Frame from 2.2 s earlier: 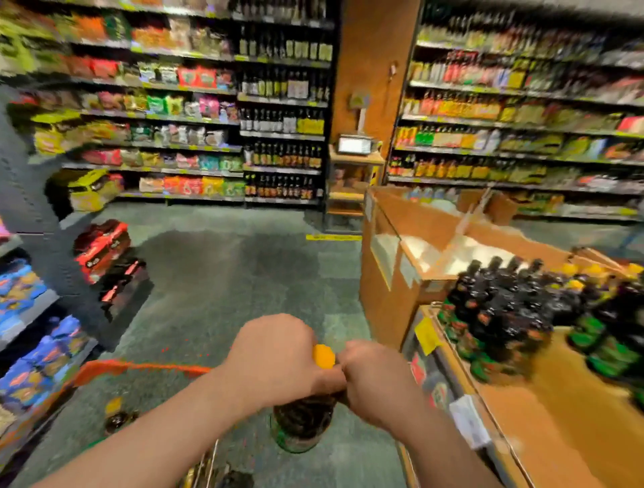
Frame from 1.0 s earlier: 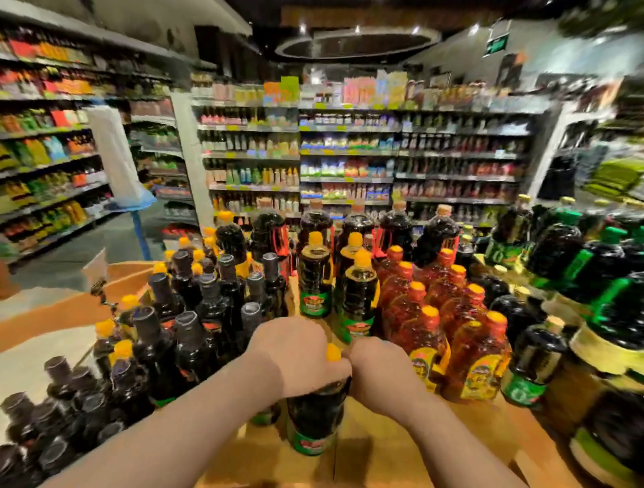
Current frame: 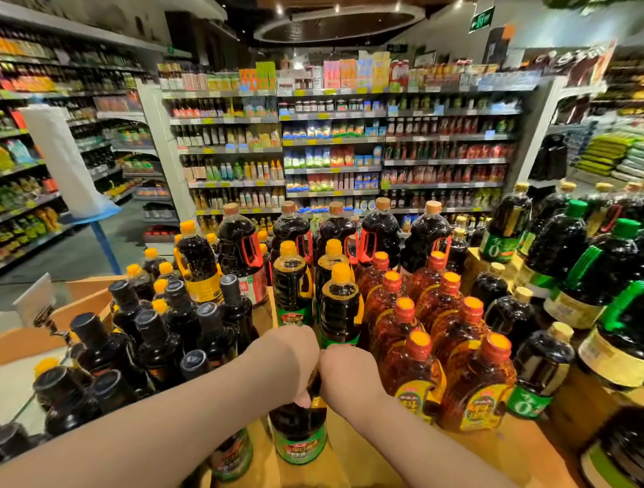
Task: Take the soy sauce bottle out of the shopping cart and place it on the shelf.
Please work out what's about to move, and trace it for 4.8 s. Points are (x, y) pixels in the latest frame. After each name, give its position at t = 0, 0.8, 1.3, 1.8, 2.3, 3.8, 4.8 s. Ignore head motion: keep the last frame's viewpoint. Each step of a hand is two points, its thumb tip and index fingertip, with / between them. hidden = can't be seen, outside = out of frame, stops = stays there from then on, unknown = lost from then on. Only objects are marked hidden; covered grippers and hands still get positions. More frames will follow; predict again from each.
dark soy sauce bottle with yellow cap and green label: (299, 415) (293, 347) (288, 321) (284, 316) stops
left hand: (312, 392)/(304, 325) (300, 330)/(288, 302) (297, 305)/(285, 285) (298, 304)/(291, 256) (319, 343)/(311, 314) unknown
right hand: (330, 370)/(325, 368) (320, 314)/(318, 323) (312, 301)/(308, 303) (311, 302)/(312, 301) (332, 334)/(326, 325) unknown

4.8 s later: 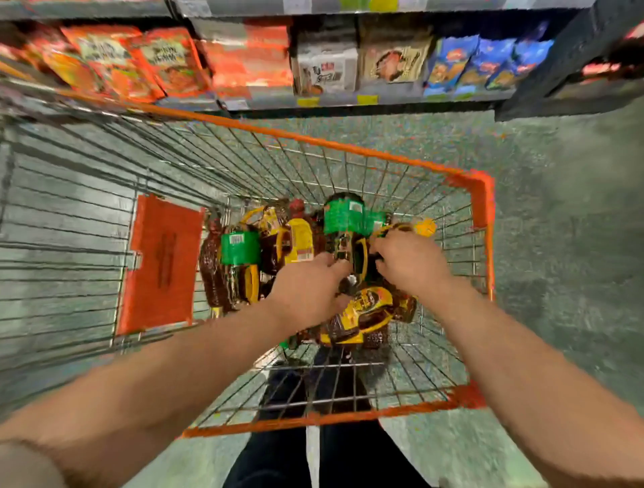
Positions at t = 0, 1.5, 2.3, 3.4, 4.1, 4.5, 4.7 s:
dark soy sauce bottle with yellow cap and green label: (345, 241) (341, 294) hidden hidden hidden hidden hidden
left hand: (351, 291)/(347, 261) (353, 306)/(369, 265) unknown
right hand: (377, 256)/(373, 248) (389, 287)/(385, 276) unknown

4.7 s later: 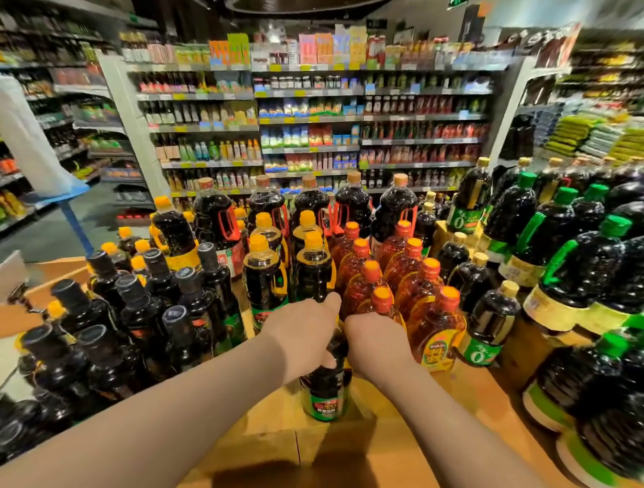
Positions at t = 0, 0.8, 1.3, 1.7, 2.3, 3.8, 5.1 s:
dark soy sauce bottle with yellow cap and green label: (325, 377) (313, 339) (313, 323) (309, 318) stops
left hand: (330, 354)/(330, 306) (317, 313)/(323, 267) (313, 295)/(319, 255) (325, 300)/(330, 236) (364, 414)/(406, 361) unknown
right hand: (360, 335)/(355, 341) (338, 304)/(336, 303) (330, 292)/(332, 292) (339, 298)/(336, 295) (386, 422)/(392, 412) unknown

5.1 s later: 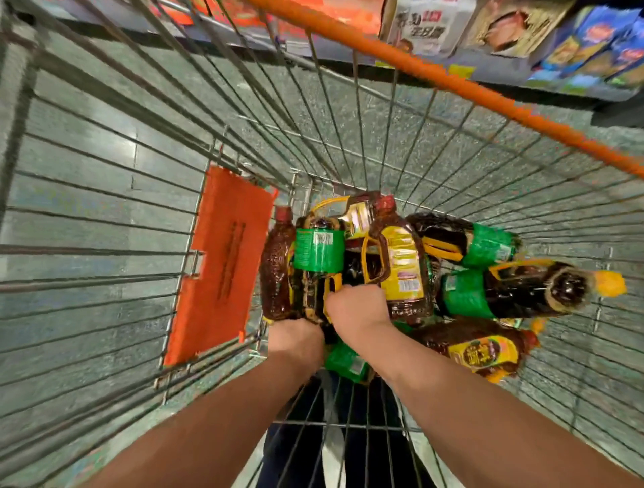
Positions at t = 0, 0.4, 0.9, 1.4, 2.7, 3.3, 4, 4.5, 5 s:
dark soy sauce bottle with yellow cap and green label: (318, 274) (322, 266) (308, 347) hidden hidden hidden hidden hidden hidden
left hand: (315, 338)/(309, 341) (332, 354)/(303, 342) (285, 453)/(207, 393) unknown
right hand: (350, 300)/(337, 295) (352, 301)/(331, 288) (362, 365)/(361, 356) unknown

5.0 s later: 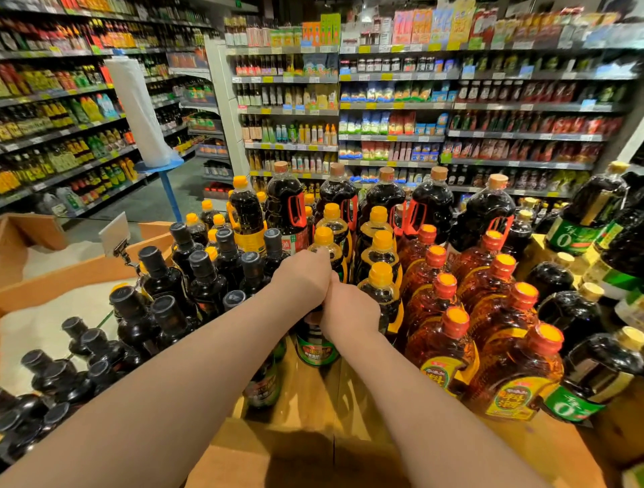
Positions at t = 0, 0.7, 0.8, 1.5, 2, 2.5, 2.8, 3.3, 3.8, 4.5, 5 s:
left hand: (312, 275)/(314, 257) (328, 298)/(331, 256) (344, 314)/(344, 277) unknown
right hand: (314, 306)/(334, 269) (332, 317)/(342, 285) (342, 326)/(352, 299) unknown

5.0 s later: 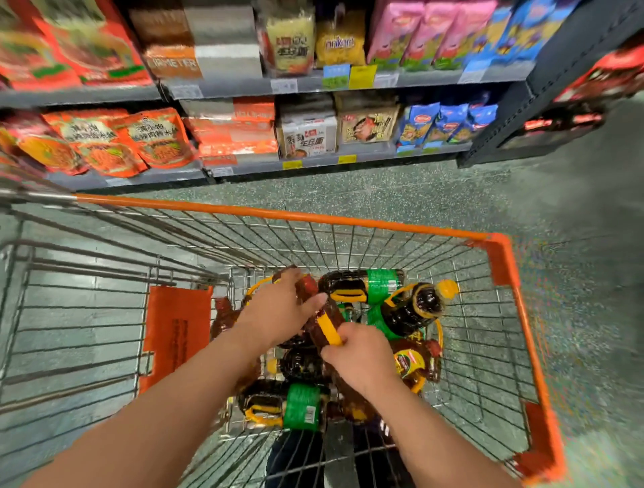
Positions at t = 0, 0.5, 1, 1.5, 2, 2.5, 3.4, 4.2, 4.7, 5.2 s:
amber cooking wine bottle with red cap and yellow label: (327, 327) (401, 348) hidden hidden hidden hidden hidden hidden hidden hidden
left hand: (323, 292)/(296, 269) (410, 265)/(353, 255) unknown
right hand: (326, 350)/(343, 358) (403, 357)/(427, 334) unknown

